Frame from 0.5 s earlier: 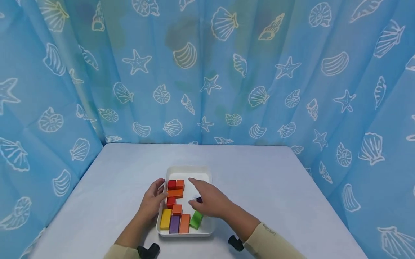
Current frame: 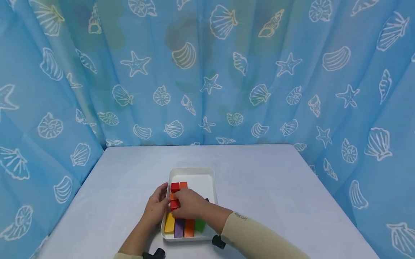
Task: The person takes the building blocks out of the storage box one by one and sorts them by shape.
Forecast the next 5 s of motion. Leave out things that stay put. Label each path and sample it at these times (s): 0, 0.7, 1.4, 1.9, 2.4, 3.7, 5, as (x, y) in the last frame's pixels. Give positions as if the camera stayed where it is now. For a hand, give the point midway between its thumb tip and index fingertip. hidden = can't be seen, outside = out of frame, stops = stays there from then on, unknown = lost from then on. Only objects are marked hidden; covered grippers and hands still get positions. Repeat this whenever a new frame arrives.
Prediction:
red cube: (174, 204) (199, 180) (225, 182) stops
red cube: (175, 187) (175, 187) (175, 187) (175, 187) (175, 187) (175, 187) (226, 172)
right hand: (178, 205) (202, 182) (226, 182) (227, 181) (226, 178) (179, 187) (227, 171)

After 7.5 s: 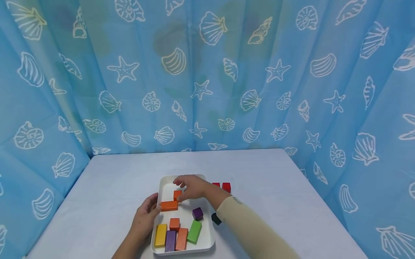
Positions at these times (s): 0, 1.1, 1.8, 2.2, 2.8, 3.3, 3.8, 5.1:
orange cube: (177, 195) (177, 196) (177, 193) (177, 195) (177, 196) (179, 196) (182, 187) (238, 188)
right hand: (180, 190) (180, 191) (181, 194) (181, 193) (182, 190) (182, 195) (186, 186) (239, 186)

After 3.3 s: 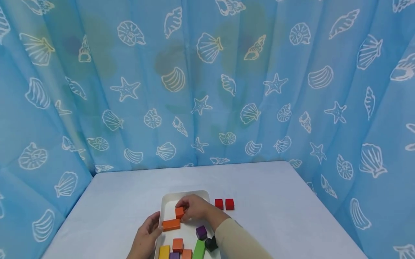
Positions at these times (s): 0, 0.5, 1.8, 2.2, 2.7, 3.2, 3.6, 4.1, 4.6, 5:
orange cube: (180, 212) (182, 203) (241, 203) stops
purple cube: (202, 232) (202, 232) (202, 232) (202, 232) (202, 232) (202, 232) (197, 230) (184, 228) (179, 230) (179, 229)
right hand: (183, 211) (187, 201) (242, 201) (242, 198) (215, 195) (198, 223) (198, 228) (186, 230) stops

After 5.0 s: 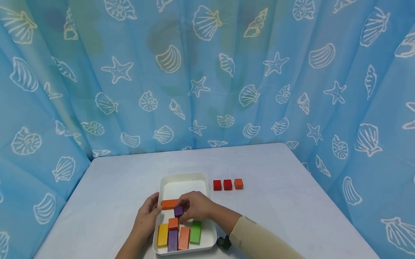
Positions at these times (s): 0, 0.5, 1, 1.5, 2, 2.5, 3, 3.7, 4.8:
purple cube: (178, 212) (199, 198) (249, 181) stops
orange cube: (173, 224) (173, 224) (173, 224) (173, 224) (173, 224) (173, 224) (173, 224) (173, 222) (206, 191)
right hand: (182, 212) (201, 197) (249, 180) (252, 181) (249, 176) (193, 188) (176, 217) (177, 220) (209, 189)

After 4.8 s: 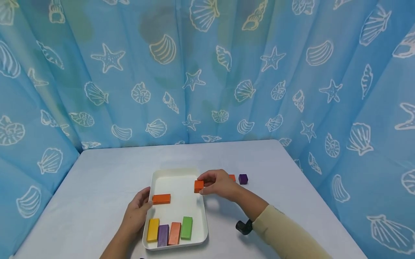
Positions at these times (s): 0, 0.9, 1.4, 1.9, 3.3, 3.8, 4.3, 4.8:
orange cube: (199, 186) (248, 172) (254, 178) stops
right hand: (202, 184) (249, 170) (254, 175) (254, 177) (178, 185) (169, 197) (163, 201) (163, 203)

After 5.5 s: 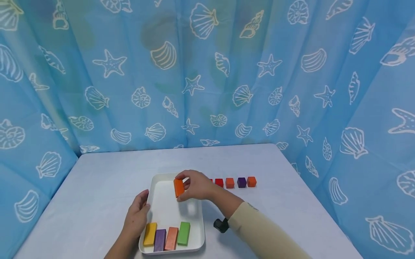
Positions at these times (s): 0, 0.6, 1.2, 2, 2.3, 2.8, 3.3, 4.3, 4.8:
orange rectangular block: (179, 189) (214, 208) (213, 220) (212, 221) (211, 216) (211, 216) (211, 216) (211, 216) hidden
yellow rectangular block: (150, 235) (150, 235) (150, 235) (150, 235) (150, 235) (150, 235) (149, 232) (166, 219) (210, 214)
right hand: (181, 187) (213, 207) (212, 219) (212, 219) (207, 208) (168, 214) (152, 231) (167, 218) (209, 212)

